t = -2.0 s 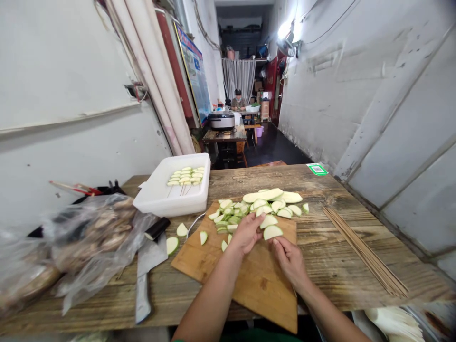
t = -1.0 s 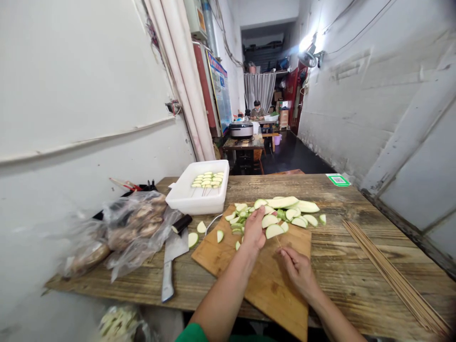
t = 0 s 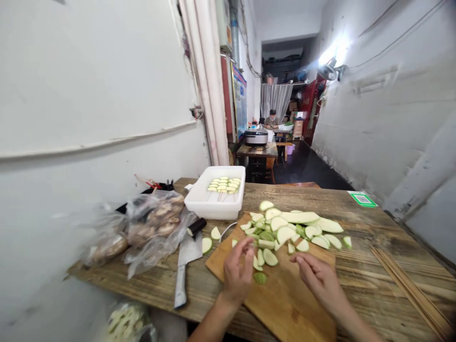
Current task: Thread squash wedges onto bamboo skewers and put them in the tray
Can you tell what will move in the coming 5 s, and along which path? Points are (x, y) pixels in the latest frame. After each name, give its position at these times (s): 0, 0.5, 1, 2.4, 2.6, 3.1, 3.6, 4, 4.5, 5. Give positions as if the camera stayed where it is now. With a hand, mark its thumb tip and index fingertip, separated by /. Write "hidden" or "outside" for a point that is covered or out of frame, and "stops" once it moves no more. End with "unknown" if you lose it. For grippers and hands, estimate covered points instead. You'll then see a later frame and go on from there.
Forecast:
skewer loaded with squash wedges: (278, 223) (218, 184) (213, 182) stops
bamboo skewer: hidden hidden hidden (407, 268) (389, 255) (272, 233) (296, 290) (294, 281) stops
pale green squash wedge: hidden hidden hidden (311, 240) (305, 232) (264, 209) (259, 213) (262, 215) stops
left hand: (253, 252)/(252, 239) (250, 262)/(254, 252) (251, 262)/(256, 250) (316, 248)/(317, 238) (304, 226)/(308, 227) (264, 205)/(265, 206) (258, 208)/(260, 207) (262, 210)/(263, 211) stops
right hand: (298, 260)/(290, 262) (215, 184)/(218, 185) (204, 184)/(208, 191) (430, 297)/(434, 311) (395, 279)/(385, 271) (279, 246)/(277, 249) (276, 255)/(270, 253) (279, 250)/(271, 249) stops

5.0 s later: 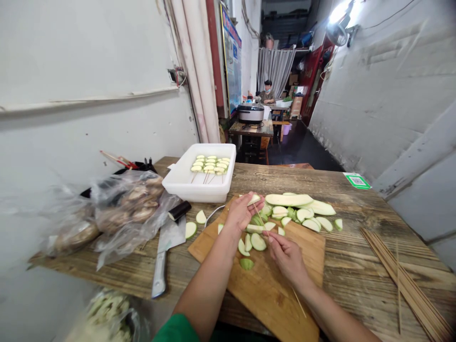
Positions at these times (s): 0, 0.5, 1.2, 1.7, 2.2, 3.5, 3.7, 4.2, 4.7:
bamboo skewer: (284, 269) (284, 269) (282, 276) (286, 280) (287, 283) stops
pale green squash wedge: (254, 199) (254, 200) (263, 204) (273, 211) (274, 213) (278, 216) (279, 217) stops
left hand: (253, 194)/(255, 195) (254, 194)/(256, 195) (265, 199)/(266, 200) (269, 201)/(276, 203) (271, 206)/(278, 206) (276, 209)/(281, 210) (278, 210)/(282, 211) (280, 211)/(284, 211) (281, 211)/(285, 212)
right hand: (269, 238)/(260, 233) (268, 238)/(260, 234) (270, 238)/(267, 245) (276, 233)/(269, 239) (276, 234)/(271, 243) (278, 234)/(275, 245) stops

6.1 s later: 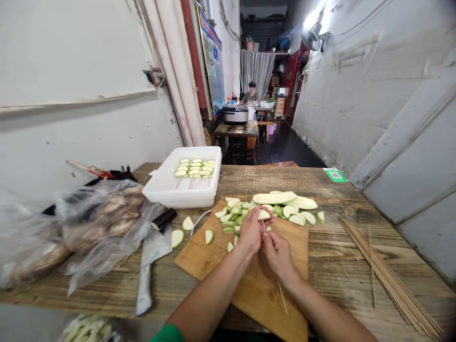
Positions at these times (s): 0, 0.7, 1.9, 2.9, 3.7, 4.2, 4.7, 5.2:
bamboo skewer: (274, 262) (278, 245) (275, 247) (268, 259) stops
pale green squash wedge: (264, 215) (275, 217) (270, 219) (256, 231) stops
pale green squash wedge: hidden hidden (231, 201) (241, 200) (240, 199) (241, 199) stops
left hand: (261, 207)/(266, 210) (254, 203)/(254, 197) (233, 205)/(234, 198) (243, 195)/(244, 190) (239, 192)/(242, 187) (240, 193)/(244, 189) (239, 193)/(245, 189) (242, 193)/(248, 190)
right hand: (264, 234)/(263, 246) (273, 225)/(268, 232) (271, 226)/(264, 233) (257, 238)/(254, 250) (255, 237)/(254, 249) stops

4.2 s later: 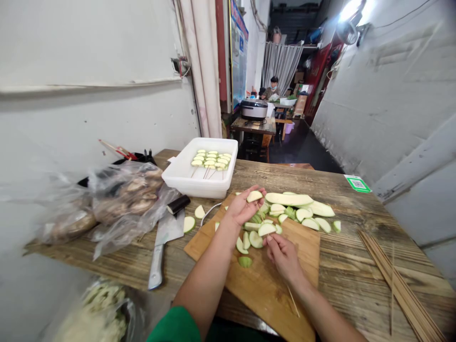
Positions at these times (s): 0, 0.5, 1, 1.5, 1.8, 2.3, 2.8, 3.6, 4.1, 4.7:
pale green squash wedge: (266, 229) (266, 228) (268, 229) (269, 229) (269, 227) (271, 228) (269, 228) (273, 229) (275, 227) (277, 227)
pale green squash wedge: (254, 196) (255, 197) (258, 197) (260, 198) (263, 199) (263, 199) (264, 200) (269, 202) (271, 203) (273, 205)
left hand: (255, 190)/(259, 186) (254, 190)/(260, 186) (256, 189)/(263, 188) (259, 191)/(265, 189) (262, 192)/(268, 190) (264, 191)/(268, 194) (263, 192)/(266, 192) (268, 195)/(270, 196) (270, 197)/(272, 197) (272, 198)/(274, 198)

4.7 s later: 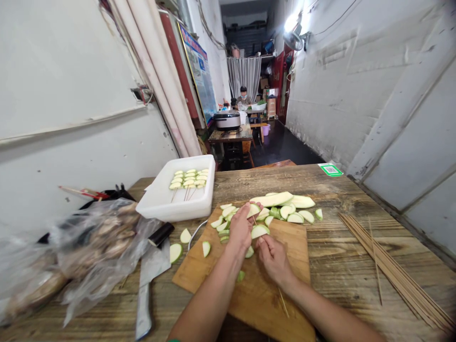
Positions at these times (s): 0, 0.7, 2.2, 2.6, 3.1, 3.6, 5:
bamboo skewer: (270, 262) (272, 253) (267, 249) (268, 247) (276, 240) (274, 242) (263, 255)
pale green squash wedge: (260, 231) (264, 223) (260, 229) (262, 226) (274, 220) (270, 222) (253, 237)
pale green squash wedge: (253, 210) (262, 212) (255, 213) (260, 215) (273, 209) (268, 212) (247, 226)
left hand: (250, 204)/(253, 203) (260, 207)/(264, 206) (252, 203)/(255, 205) (257, 206)/(264, 207) (224, 210)/(222, 206) (230, 213)/(227, 212) (226, 197)/(232, 195)
right hand: (260, 240)/(260, 252) (264, 231)/(262, 244) (260, 236)/(258, 248) (263, 234)/(260, 245) (273, 226)/(267, 235) (270, 228)/(264, 238) (253, 243)/(254, 256)

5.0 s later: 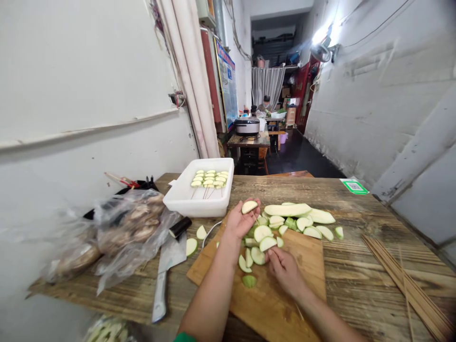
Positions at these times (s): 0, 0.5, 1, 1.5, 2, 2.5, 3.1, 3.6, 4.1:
pale green squash wedge: (249, 206) (250, 206) (250, 207) (251, 206) (253, 207) (253, 208) (255, 210) (258, 210) (262, 211)
left hand: (244, 201)/(250, 199) (244, 200)/(252, 199) (244, 200)/(252, 198) (244, 200)/(253, 197) (248, 199)/(256, 199) (248, 200)/(255, 200) (252, 201)/(259, 203) (255, 202)/(261, 203) (261, 204)/(264, 205)

